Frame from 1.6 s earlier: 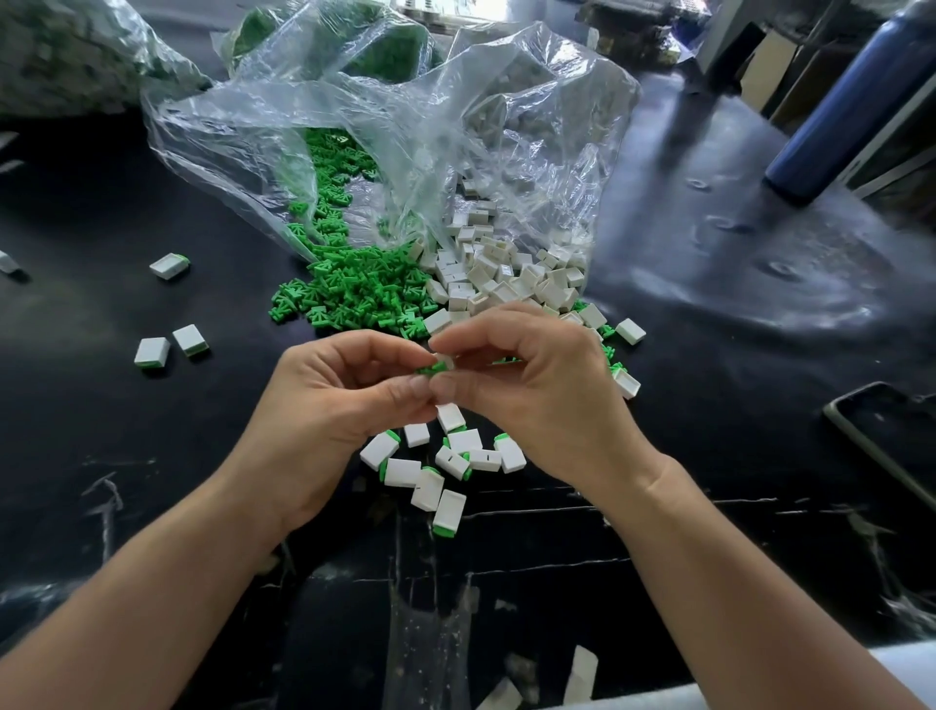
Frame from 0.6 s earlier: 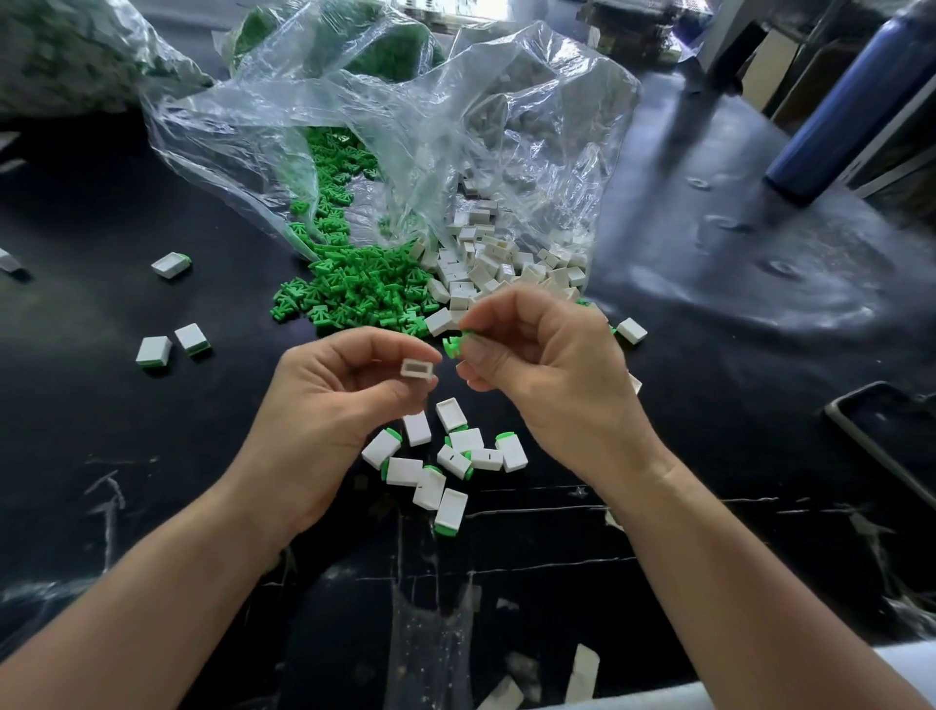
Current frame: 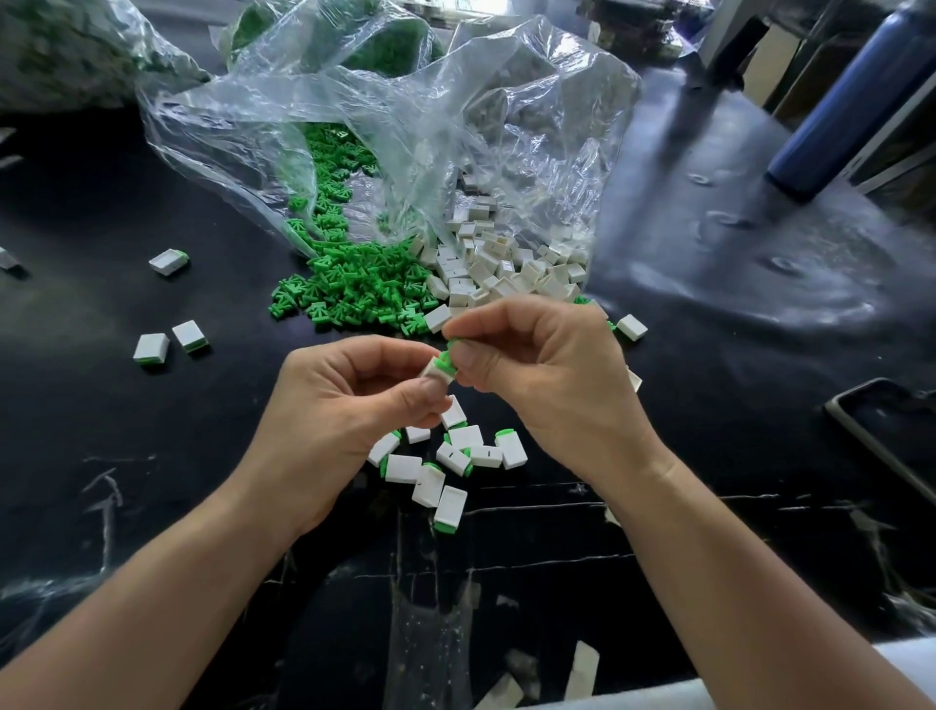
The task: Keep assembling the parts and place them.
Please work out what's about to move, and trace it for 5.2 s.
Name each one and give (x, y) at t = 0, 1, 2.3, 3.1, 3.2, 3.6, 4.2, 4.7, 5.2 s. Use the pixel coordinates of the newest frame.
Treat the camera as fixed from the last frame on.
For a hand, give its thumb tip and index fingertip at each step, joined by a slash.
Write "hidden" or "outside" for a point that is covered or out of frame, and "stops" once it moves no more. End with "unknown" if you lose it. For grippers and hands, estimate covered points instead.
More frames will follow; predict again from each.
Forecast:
white plastic housing: (437, 372) (437, 371) (427, 370) hidden hidden hidden (439, 387) stops
green plastic insert: (448, 359) (462, 350) (428, 360) hidden hidden hidden (438, 371) (428, 381) (431, 376)
left hand: (448, 393)/(459, 367) (446, 386)/(450, 369) (440, 383)/(452, 356) (454, 397)/(475, 377) (453, 395)/(474, 378) (459, 390)/(478, 382) (432, 383)/(465, 358) (430, 399)/(458, 384) (425, 398)/(460, 388)
right hand: (437, 350)/(436, 331) (456, 342)/(464, 330) (433, 347)/(414, 331) (421, 340)/(421, 427) (419, 342)/(423, 424) (413, 344)/(408, 421) (424, 345)/(408, 424) (417, 361)/(416, 420) (413, 361)/(415, 413)

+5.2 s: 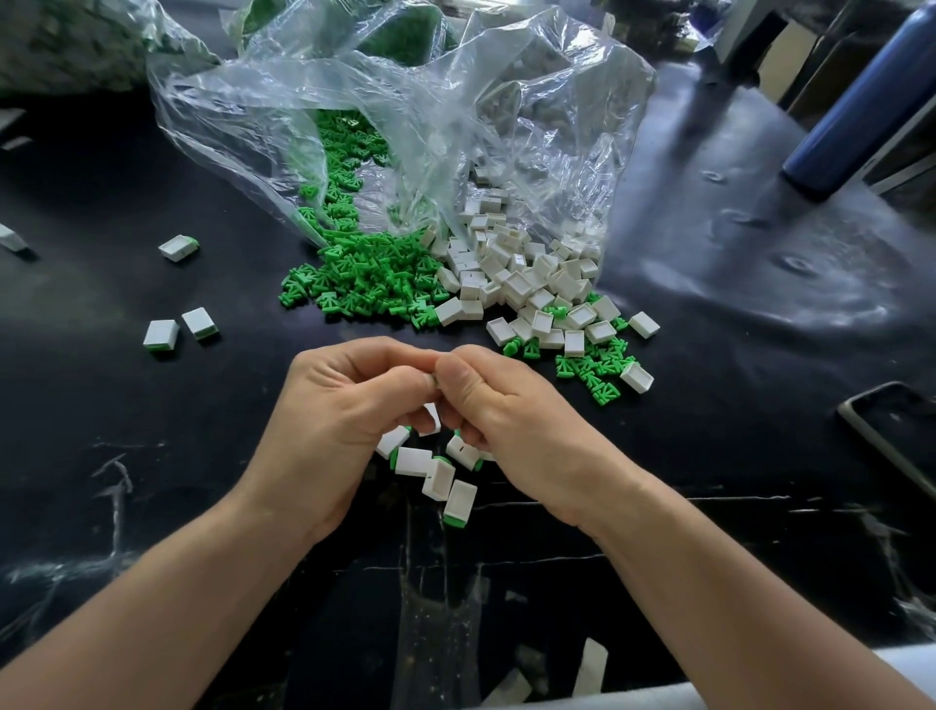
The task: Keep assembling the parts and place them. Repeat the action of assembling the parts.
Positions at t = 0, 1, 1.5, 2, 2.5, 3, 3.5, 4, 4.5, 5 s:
white plastic housing: (450, 382) (458, 373) (465, 461) (469, 489) stops
green plastic insert: (445, 369) (452, 358) (468, 479) (478, 508) stops
white plastic housing: (500, 332) (500, 332) (500, 332) (500, 333) (501, 337) (515, 332) (475, 339) (457, 344) (438, 339) (424, 353)
green plastic insert: hidden hidden hidden hidden (394, 372) (403, 358) (458, 376) (461, 372) (449, 360) (469, 340)
left hand: (440, 391)/(475, 381) (437, 363)/(463, 348) (389, 345)/(386, 280) (400, 375)/(413, 337) (374, 371)/(406, 346) (390, 355)/(408, 340) (453, 386)/(457, 377) (461, 387)/(470, 368) (447, 374)/(452, 357) (448, 375)/(412, 353)
right hand: (426, 352)/(429, 405) (446, 338)/(440, 398) (435, 430)/(456, 443) (500, 330)/(494, 321) (488, 338)/(488, 309) (510, 337)/(501, 296) (457, 351)/(459, 333) (444, 364)/(453, 341) (430, 370)/(447, 356) (463, 336)/(458, 325)

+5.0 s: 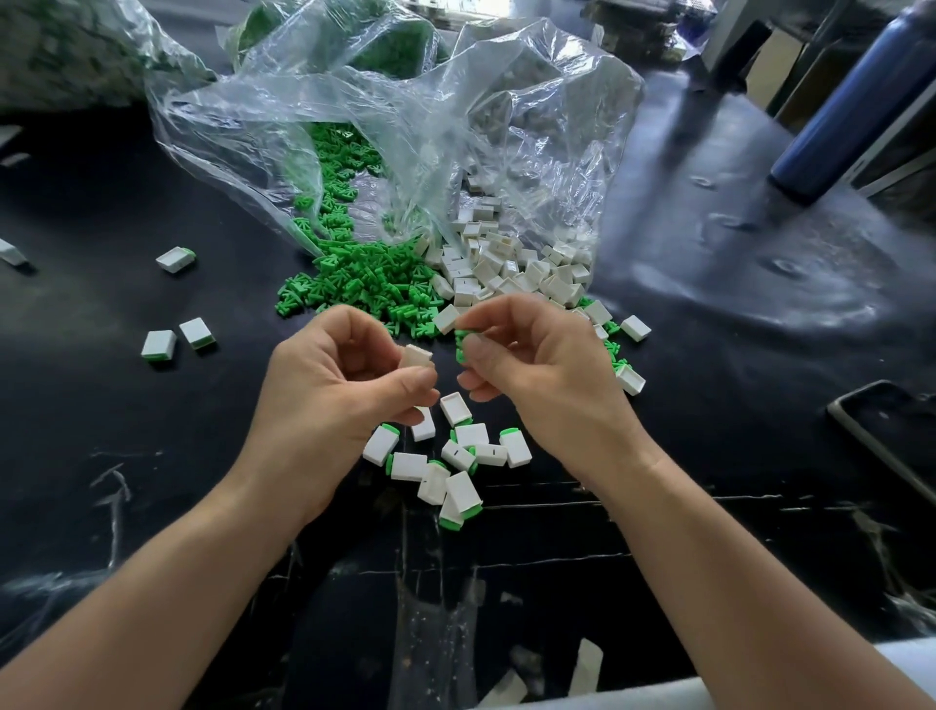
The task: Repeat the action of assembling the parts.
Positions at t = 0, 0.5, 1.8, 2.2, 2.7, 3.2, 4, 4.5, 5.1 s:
white plastic housing: (415, 359) (439, 369) hidden hidden hidden hidden hidden hidden hidden
green plastic insert: (461, 345) (453, 350) (432, 356) (443, 358) (447, 364) (436, 370) (431, 375) hidden hidden
left hand: (441, 380)/(405, 359) (455, 388)/(455, 361) (444, 376)/(450, 351) (449, 372)/(460, 353) (454, 384)/(459, 366) (459, 386)/(454, 376) (445, 381)/(449, 333) (468, 390)/(472, 368) (464, 382)/(446, 377)
right hand: (456, 341)/(450, 331) (446, 342)/(443, 322) (424, 338)/(415, 328) (450, 324)/(407, 412) (453, 328)/(434, 417) (444, 333)/(430, 416) (418, 323)/(378, 413) (443, 333)/(375, 433) (435, 340)/(367, 403)

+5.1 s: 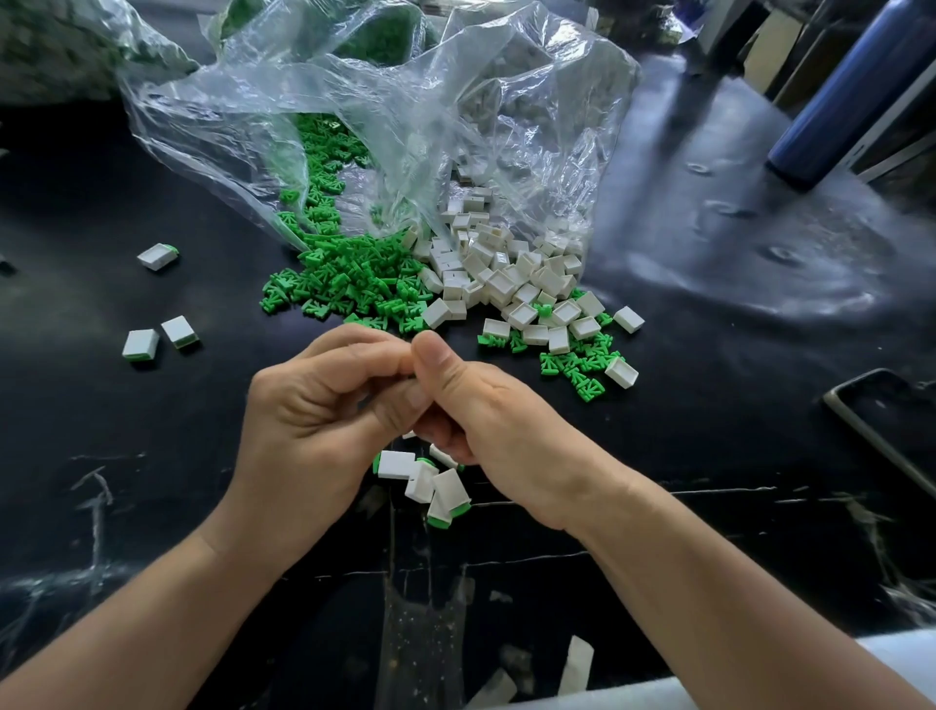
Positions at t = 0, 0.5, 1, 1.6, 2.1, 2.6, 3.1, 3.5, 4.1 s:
left hand: (444, 380)/(429, 374) (441, 396)/(451, 356) (441, 395)/(452, 369) (445, 412)/(450, 396) (450, 395)/(451, 384) (446, 408)/(453, 369) (452, 406)/(460, 379) (457, 402)/(461, 368) (420, 385)/(452, 371)
right hand: (415, 337)/(353, 401) (413, 334)/(408, 422) (399, 339)/(404, 462) (404, 338)/(388, 446) (392, 342)/(407, 461) (398, 345)/(378, 450) (403, 333)/(391, 451) (416, 338)/(416, 415) (410, 350)/(406, 429)

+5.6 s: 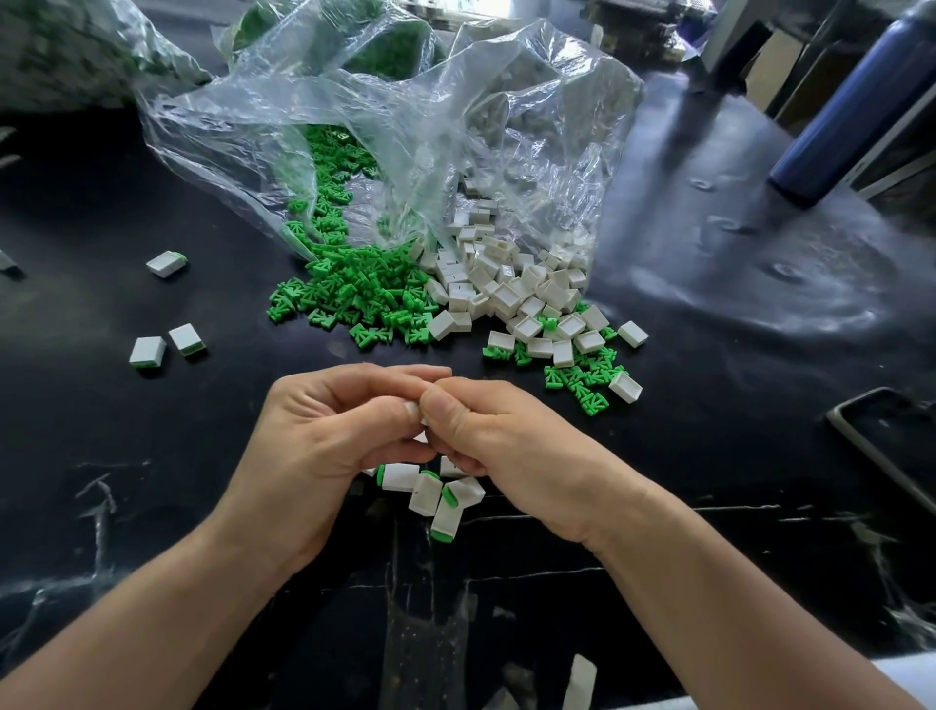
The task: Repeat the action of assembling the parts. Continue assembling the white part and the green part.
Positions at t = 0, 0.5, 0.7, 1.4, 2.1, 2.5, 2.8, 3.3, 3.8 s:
white plastic housing: hidden hidden hidden (446, 436) (460, 485) stops
white plastic housing: (500, 341) (500, 341) (500, 341) (500, 341) (498, 339) (507, 345) (510, 338) (439, 364) (420, 379)
green plastic insert: (363, 335) (363, 335) (363, 335) hidden hidden (377, 372) (413, 373) (439, 381) (430, 369)
left hand: (432, 435)/(447, 410) (428, 436)/(447, 413) (426, 430)/(446, 410) (359, 350)/(385, 331) (358, 384)/(380, 375) (364, 385)/(380, 349) (412, 386)/(423, 361) (446, 408)/(450, 377) (424, 387)/(427, 371)
right hand: (408, 389)/(374, 422) (402, 386)/(407, 436) (404, 385)/(410, 436) (422, 437)/(426, 429) (502, 322)/(489, 309) (504, 338)/(494, 321) (501, 333)/(489, 317) (457, 381)/(438, 336) (422, 388)/(414, 352)

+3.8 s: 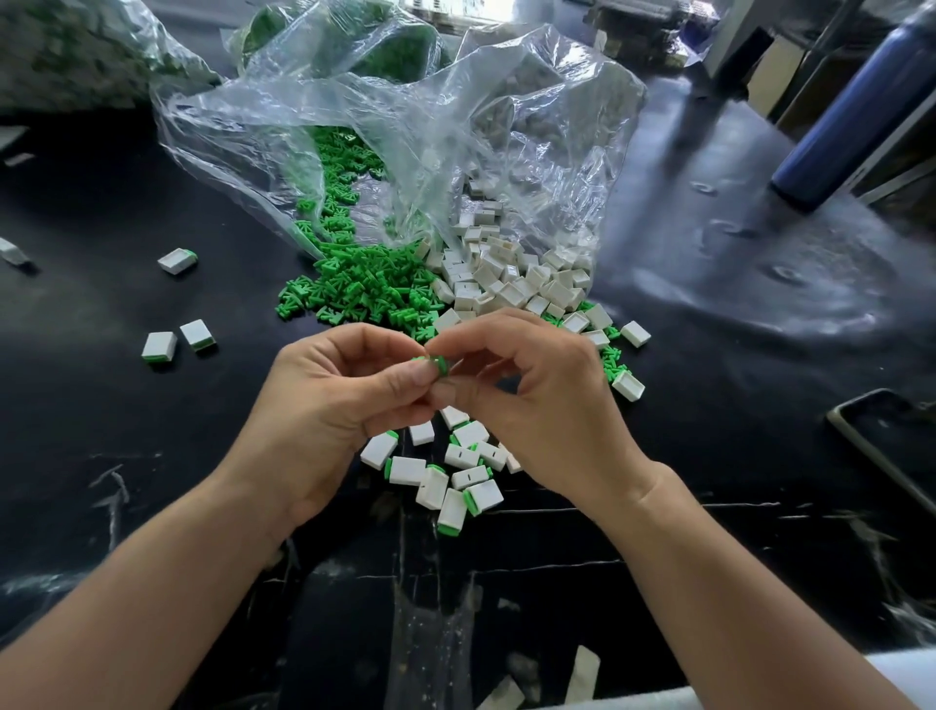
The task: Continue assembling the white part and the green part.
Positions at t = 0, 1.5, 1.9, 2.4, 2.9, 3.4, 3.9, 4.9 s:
green plastic insert: (440, 365) (450, 368) (441, 378) (430, 360) (437, 383) (429, 380) (437, 383) (437, 383)
left hand: (434, 381)/(437, 366) (451, 391)/(459, 375) (448, 403)/(454, 381) (440, 384)/(450, 349) (464, 405)/(469, 369) (462, 399)/(471, 376) (453, 416)/(467, 394) (452, 410)/(462, 380)
right hand: (431, 383)/(423, 348) (453, 356)/(440, 342) (447, 363)/(428, 347) (437, 349)/(411, 333) (436, 359)/(422, 422) (414, 351)/(424, 434) (441, 382)/(404, 358) (437, 383)/(419, 359)

